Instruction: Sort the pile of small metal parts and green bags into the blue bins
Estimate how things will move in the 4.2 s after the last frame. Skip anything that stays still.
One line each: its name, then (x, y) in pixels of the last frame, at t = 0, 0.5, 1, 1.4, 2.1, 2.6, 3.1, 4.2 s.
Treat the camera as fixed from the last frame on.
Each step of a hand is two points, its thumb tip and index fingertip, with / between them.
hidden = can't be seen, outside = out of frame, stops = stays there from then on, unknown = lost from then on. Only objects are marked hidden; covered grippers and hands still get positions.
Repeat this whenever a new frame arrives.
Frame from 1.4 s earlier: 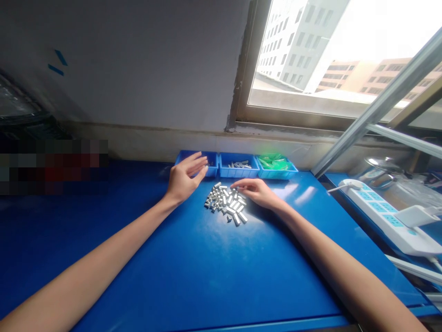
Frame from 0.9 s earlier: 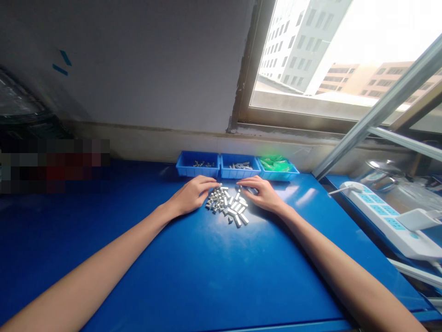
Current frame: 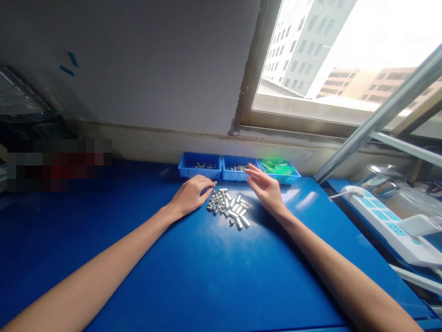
silver metal sleeve: hidden (215, 183) (225, 189) (227, 191) hidden hidden hidden hidden
left hand: (213, 189)/(217, 188) (216, 184)/(214, 182) (225, 194)/(219, 187) (227, 197)/(222, 189) (211, 195)/(217, 192) (213, 190)/(214, 188) (210, 173)/(210, 166) (211, 196)/(222, 193)
right hand: (247, 180)/(245, 172) (245, 186)/(240, 180) (230, 196)/(228, 193) (231, 194)/(229, 191) (242, 184)/(239, 183) (242, 187)/(238, 186) (236, 194)/(236, 193) (240, 188)/(238, 189)

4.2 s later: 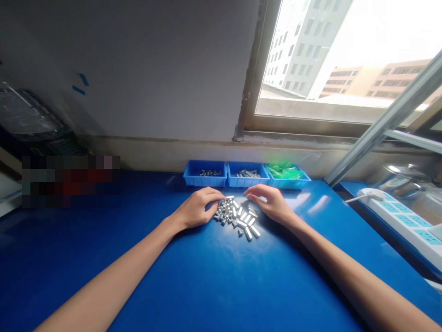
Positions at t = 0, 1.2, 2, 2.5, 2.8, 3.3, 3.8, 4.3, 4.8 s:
silver metal sleeve: hidden hidden hidden (245, 194) (251, 182) hidden hidden hidden hidden
small metal screw: hidden hidden hidden hidden hidden (222, 197) (215, 186) hidden hidden
left hand: (217, 204)/(228, 200) (220, 192)/(217, 195) (220, 200)/(229, 197) (222, 202)/(225, 200) (222, 202)/(224, 201) (222, 199)/(222, 199) (214, 187)/(214, 185) (216, 188)/(220, 184) (222, 202)/(228, 201)
right hand: (247, 195)/(245, 196) (246, 197)/(241, 196) (239, 205)/(230, 199) (248, 193)/(243, 190) (249, 186)/(250, 183) (255, 189)/(252, 188) (249, 202)/(248, 201) (250, 199)/(250, 195) (251, 196)/(252, 197)

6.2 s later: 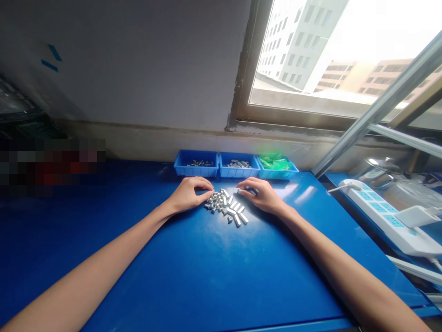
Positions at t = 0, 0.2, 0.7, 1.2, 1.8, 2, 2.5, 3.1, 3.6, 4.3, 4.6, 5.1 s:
small metal screw: hidden hidden hidden (212, 194) (203, 168) (205, 184) hidden hidden hidden hidden hidden hidden
silver metal sleeve: hidden hidden hidden hidden hidden (230, 189) (233, 186) (237, 185) (238, 185) hidden hidden hidden
small metal screw: hidden hidden hidden hidden hidden hidden hidden hidden hidden (217, 193) (212, 182) hidden
left hand: (213, 193)/(215, 193) (214, 193)/(214, 193) (213, 194)/(214, 191) (213, 195)/(215, 193) (206, 169)/(204, 162) (209, 173)/(209, 169) (209, 183)/(210, 183) (216, 189)/(221, 187) (214, 190)/(218, 189) (216, 193)/(221, 193) (214, 184)/(213, 182) (209, 173)/(206, 159)
right hand: (241, 191)/(237, 190) (238, 190)/(237, 189) (246, 181)/(245, 162) (240, 185)/(237, 178) (231, 196)/(226, 194) (233, 190)/(231, 192) (237, 188)/(234, 187) (238, 187)/(239, 187) (235, 184)/(236, 189) (239, 185)/(234, 180) (237, 188)/(232, 189) (237, 189)/(232, 189)

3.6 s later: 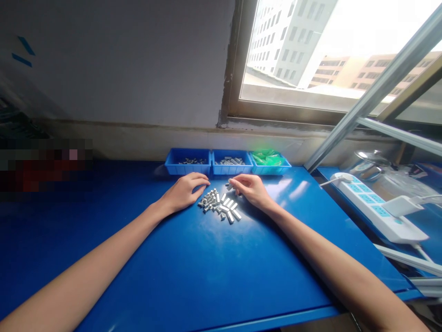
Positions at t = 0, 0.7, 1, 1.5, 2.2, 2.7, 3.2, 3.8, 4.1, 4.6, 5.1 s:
small metal screw: hidden (210, 190) (204, 180) hidden hidden hidden hidden hidden hidden hidden hidden
small metal screw: hidden hidden hidden (215, 183) (210, 182) (194, 160) hidden hidden hidden hidden hidden
silver metal sleeve: hidden hidden hidden hidden hidden hidden (222, 192) (231, 175) hidden hidden hidden
small metal screw: hidden hidden hidden hidden hidden hidden hidden hidden hidden (208, 184) (200, 168)
left hand: (207, 188)/(212, 186) (209, 191)/(214, 191) (207, 182)/(206, 180) (200, 171)/(198, 157) (210, 184)/(214, 183) (197, 158)/(194, 153) (212, 194)/(220, 193) (211, 193)/(215, 191) (209, 188)/(214, 188) (209, 184)/(210, 185) (202, 170)/(200, 165)
right hand: (228, 181)/(230, 186) (232, 183)/(227, 178) (231, 186)/(226, 186) (230, 187)/(225, 186) (231, 186)/(226, 186) (228, 192)/(222, 189) (225, 193)/(221, 192) (231, 178)/(231, 176) (239, 171)/(239, 157) (235, 180)/(232, 176) (224, 199)/(216, 199)

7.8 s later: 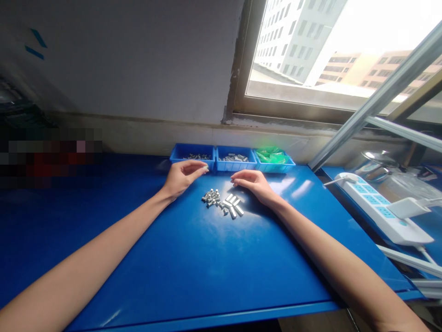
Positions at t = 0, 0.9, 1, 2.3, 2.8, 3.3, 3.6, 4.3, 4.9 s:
small metal screw: hidden (214, 185) (214, 185) (209, 175) hidden hidden hidden hidden hidden
silver metal sleeve: hidden hidden hidden hidden (226, 194) (228, 187) (231, 184) hidden hidden
left hand: (209, 170)/(207, 166) (216, 187)/(216, 186) (216, 187)/(216, 186) (210, 175)/(211, 176) (202, 168)/(203, 148) (214, 191)/(221, 191) (214, 189)/(220, 187) (215, 188)/(217, 187) (215, 187)/(215, 186)
right hand: (234, 182)/(232, 180) (227, 189)/(226, 183) (228, 187)/(227, 182) (234, 179)/(233, 176) (228, 197)/(225, 192) (230, 186)/(227, 185) (230, 186)/(227, 184) (241, 176)/(238, 158) (236, 180)/(233, 178)

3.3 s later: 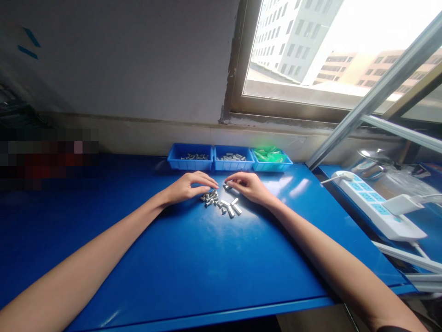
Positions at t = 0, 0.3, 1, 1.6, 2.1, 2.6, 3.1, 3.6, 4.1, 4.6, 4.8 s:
pile of small metal parts: (220, 202) (220, 202) (220, 202) (220, 202) (220, 202) (222, 201) (216, 186) stops
small metal screw: hidden hidden hidden (211, 185) (199, 158) hidden hidden hidden hidden hidden hidden
left hand: (213, 191)/(219, 191) (212, 188)/(218, 186) (214, 187)/(215, 186) (214, 186)/(213, 186) (200, 160)/(200, 157) (217, 212)/(220, 195) (211, 193)/(212, 180) (206, 182)/(206, 179) (203, 188)/(204, 188) (204, 175)/(204, 173) (205, 184)/(210, 178)
right hand: (228, 185)/(225, 184) (229, 185)/(225, 183) (239, 175)/(236, 158) (234, 180)/(231, 177) (228, 195)/(225, 189) (228, 219)/(221, 199) (227, 191)/(225, 186) (229, 185)/(228, 184) (229, 185)/(229, 186) (231, 183)/(229, 183) (231, 181)/(229, 181)

